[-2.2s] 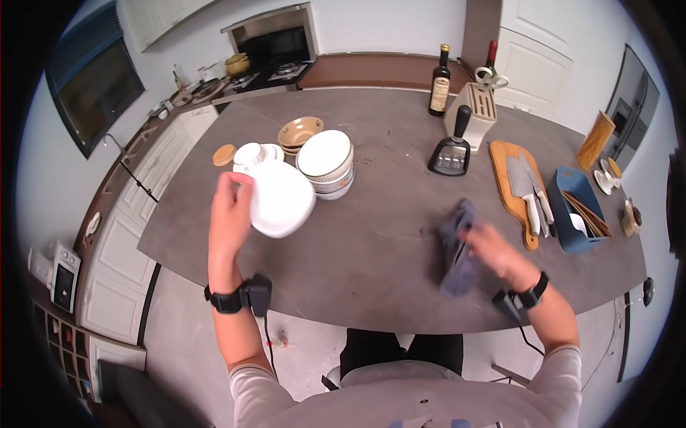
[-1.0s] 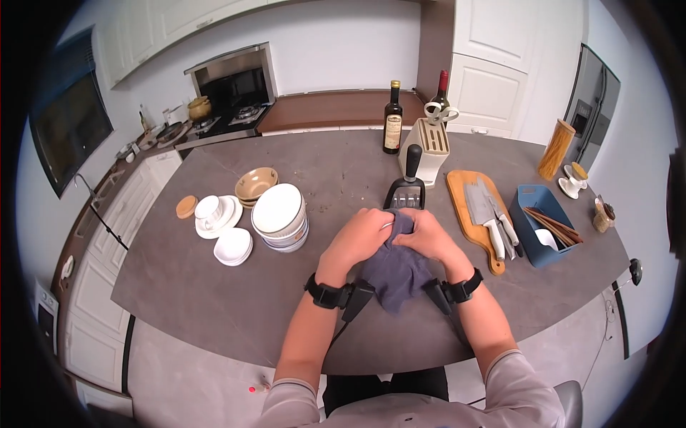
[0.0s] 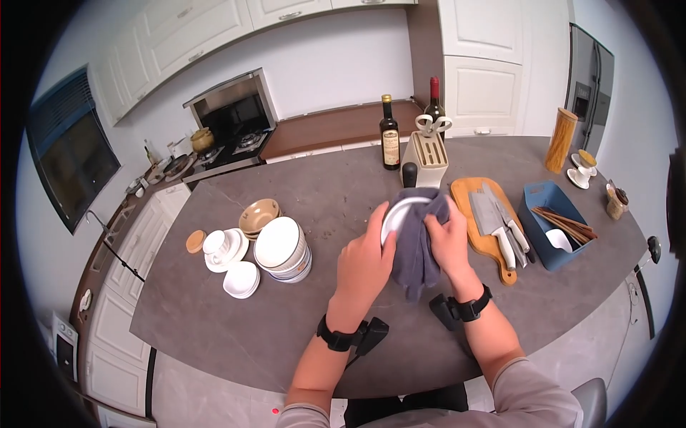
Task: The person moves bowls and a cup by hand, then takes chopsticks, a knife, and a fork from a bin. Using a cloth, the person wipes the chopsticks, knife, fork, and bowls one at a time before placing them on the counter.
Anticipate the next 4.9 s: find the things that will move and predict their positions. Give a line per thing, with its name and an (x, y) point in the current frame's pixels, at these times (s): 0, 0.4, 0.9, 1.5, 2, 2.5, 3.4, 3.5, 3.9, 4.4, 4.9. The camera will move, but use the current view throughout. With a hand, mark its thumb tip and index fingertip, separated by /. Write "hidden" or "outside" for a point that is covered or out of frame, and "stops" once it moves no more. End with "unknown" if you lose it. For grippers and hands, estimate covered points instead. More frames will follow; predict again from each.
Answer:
gray-purple cloth: (417, 242) (420, 233) (411, 244) (414, 250) (416, 263) (400, 261) (428, 276) (414, 279) (421, 260) (432, 234) (411, 241)
small white squarish bowl: (398, 219) (399, 216) (390, 226) (386, 250) (397, 234) (386, 227) (380, 236) (369, 233) (373, 230) (396, 233) (389, 222)
left hand: (385, 228)/(381, 208) (390, 228)/(380, 209) (392, 229)/(387, 214) (372, 233)/(374, 234) (383, 224)/(377, 225) (382, 220)/(385, 222) (367, 218)/(358, 216) (352, 212)/(347, 216) (355, 212)/(352, 216) (383, 222)/(380, 234) (387, 221)/(387, 225)
right hand: (429, 210)/(429, 197) (430, 208)/(428, 196) (416, 212)/(414, 201) (434, 205)/(406, 209) (447, 221)/(420, 206) (425, 244)/(403, 202) (415, 223)/(394, 229) (419, 213)/(395, 223) (425, 207)/(399, 212) (455, 209)/(421, 192) (416, 238)/(411, 195)

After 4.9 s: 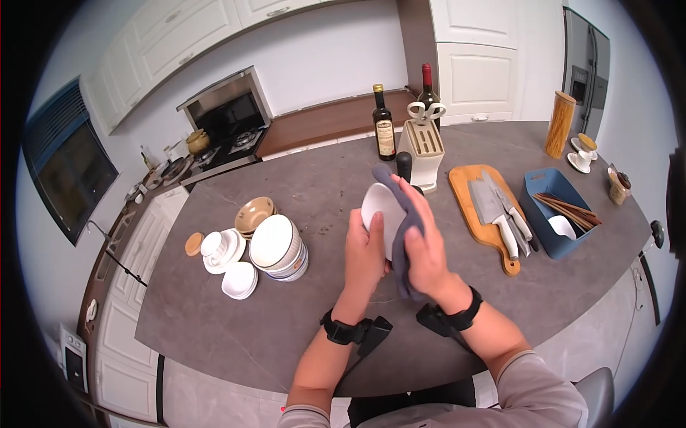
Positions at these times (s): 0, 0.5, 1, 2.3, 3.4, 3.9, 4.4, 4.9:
gray-purple cloth: (404, 235) (383, 243) (408, 243) (406, 253) (403, 252) stops
small white squarish bowl: (383, 216) (361, 215) (387, 216) (388, 214) (388, 218) (388, 216) (379, 221) (378, 226)
left hand: (380, 215)/(381, 218) (364, 214)/(357, 216) (378, 217)/(368, 203) (385, 218)/(369, 205) (374, 216)/(372, 205) (367, 216)/(371, 210) (372, 219)/(369, 209) (373, 217)/(368, 208)
right hand: (409, 233)/(402, 186) (390, 237)/(389, 195) (414, 204)/(414, 193) (420, 206)/(422, 192) (417, 213)/(417, 201) (407, 218)/(407, 206) (393, 221)/(389, 209) (394, 221)/(386, 210)

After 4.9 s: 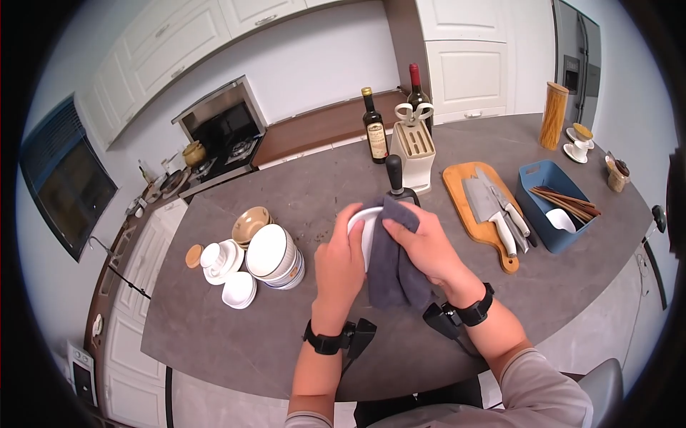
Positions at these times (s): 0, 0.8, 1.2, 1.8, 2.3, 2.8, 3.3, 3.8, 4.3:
gray-purple cloth: (392, 261) (395, 272) (393, 290) (393, 240) (400, 261) (405, 258) (381, 251) (385, 262) (398, 300)
small white squarish bowl: (367, 232) (376, 225) (357, 238) (364, 238) (372, 238) (380, 224) (369, 218) (368, 218) (300, 244)
left hand: (361, 223)/(356, 214) (380, 238)/(383, 226) (346, 216)/(336, 234) (378, 227)/(380, 214) (365, 225)/(364, 224) (374, 226)/(369, 224) (352, 219)/(359, 209) (358, 220)/(349, 204) (279, 230)/(287, 226)
right hand: (382, 226)/(375, 215) (409, 225)/(385, 195) (389, 223)/(367, 212) (365, 277)/(361, 241) (396, 215)/(386, 196) (410, 213)/(399, 188) (396, 236)/(401, 201) (392, 224)/(399, 195) (377, 275)/(374, 258)

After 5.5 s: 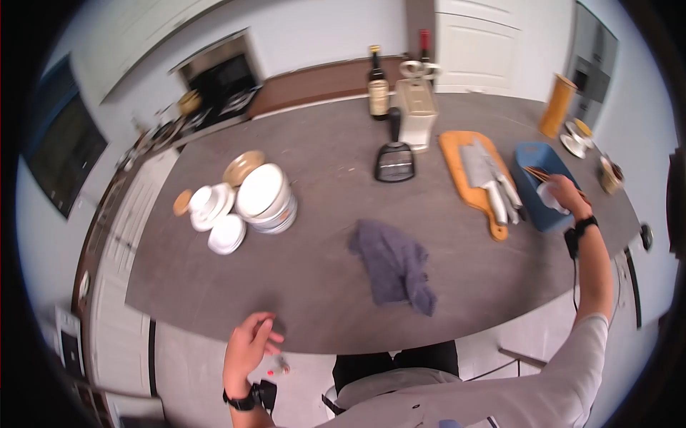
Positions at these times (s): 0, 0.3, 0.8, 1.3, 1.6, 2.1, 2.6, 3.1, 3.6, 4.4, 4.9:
gray-purple cloth: (393, 264) (393, 264) (393, 264) (393, 264) (383, 249) (431, 177) (391, 228) (381, 231) (376, 235) (380, 231) (373, 204)
small white squarish bowl: (226, 233) (226, 233) (228, 232) (210, 227) (186, 223) (384, 250) (378, 233) (371, 216) (365, 199) (371, 199) (364, 163)
left hand: (269, 321)/(273, 319) (227, 285)/(236, 289) (217, 234)/(207, 232) (193, 224)/(192, 224) (166, 223)/(165, 220) (380, 225)/(380, 233) (379, 186)/(385, 196) (372, 207)/(372, 212) (369, 203)/(367, 205) (375, 201)/(375, 197) (345, 167)/(345, 153)
right hand: (552, 190)/(550, 179) (548, 195)/(545, 185) (541, 188)/(539, 183) (411, 280)/(408, 265) (393, 292)/(396, 281) (442, 139)/(422, 147) (395, 212)/(408, 188) (385, 222)/(382, 184) (377, 213)/(377, 178) (380, 215)/(368, 197) (380, 174)/(375, 162)

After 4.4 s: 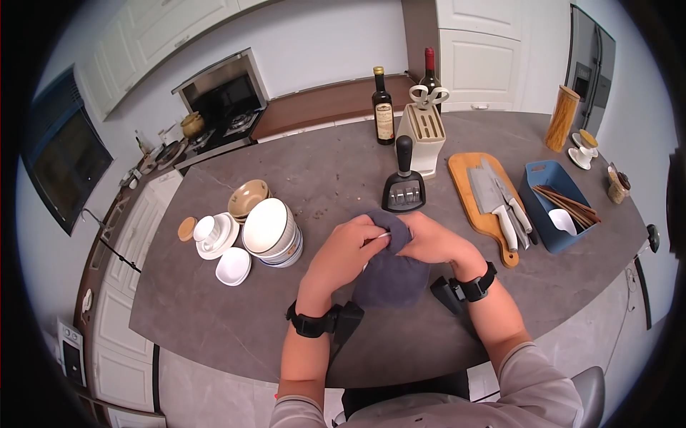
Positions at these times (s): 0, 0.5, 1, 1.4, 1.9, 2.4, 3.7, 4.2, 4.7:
gray-purple cloth: (391, 267) (383, 239) (390, 235) (397, 233) (401, 249) (436, 224) (383, 230) (394, 221) (417, 232)
small white squarish bowl: (382, 238) (374, 200) (381, 198) (388, 197) (381, 216) (395, 231) (345, 199) (362, 196) (386, 211)
left hand: (387, 240)/(386, 235) (355, 205)/(354, 190) (363, 202)/(359, 179) (374, 207)/(375, 192) (380, 216)/(376, 202) (384, 209)/(376, 220) (355, 206)/(365, 205) (360, 196)/(374, 197) (386, 206)/(373, 212)
right hand: (392, 253)/(379, 234) (390, 210)/(385, 196) (397, 206)/(396, 189) (397, 207)/(390, 193) (400, 224)/(388, 213) (439, 201)/(413, 192) (372, 245)/(358, 236) (375, 250)/(369, 224) (424, 190)/(405, 195)

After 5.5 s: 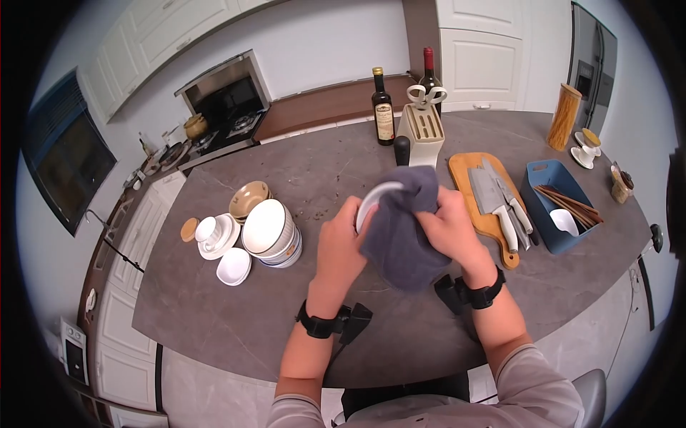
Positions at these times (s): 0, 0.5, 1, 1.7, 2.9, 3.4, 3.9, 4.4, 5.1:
gray-purple cloth: (404, 233) (392, 230) (398, 233) (402, 233) (399, 233) (387, 235) (396, 230) (399, 239) (388, 236)
small white squarish bowl: (372, 203) (373, 194) (382, 193) (383, 191) (373, 197) (372, 197) (370, 201) (371, 221) (370, 200)
left hand: (376, 216)/(365, 196) (365, 201)/(357, 191) (372, 207)/(365, 192) (374, 204)/(365, 185) (369, 205)/(365, 190) (360, 200)/(356, 185) (370, 206)/(372, 196) (369, 207)/(364, 201) (360, 199)/(358, 188)
right hand: (415, 200)/(410, 183) (400, 193)/(397, 185) (412, 188)/(409, 178) (409, 189)/(405, 181) (403, 190)/(398, 184) (397, 197)/(395, 186) (399, 194)/(396, 184) (388, 211)/(385, 201) (396, 201)/(398, 188)

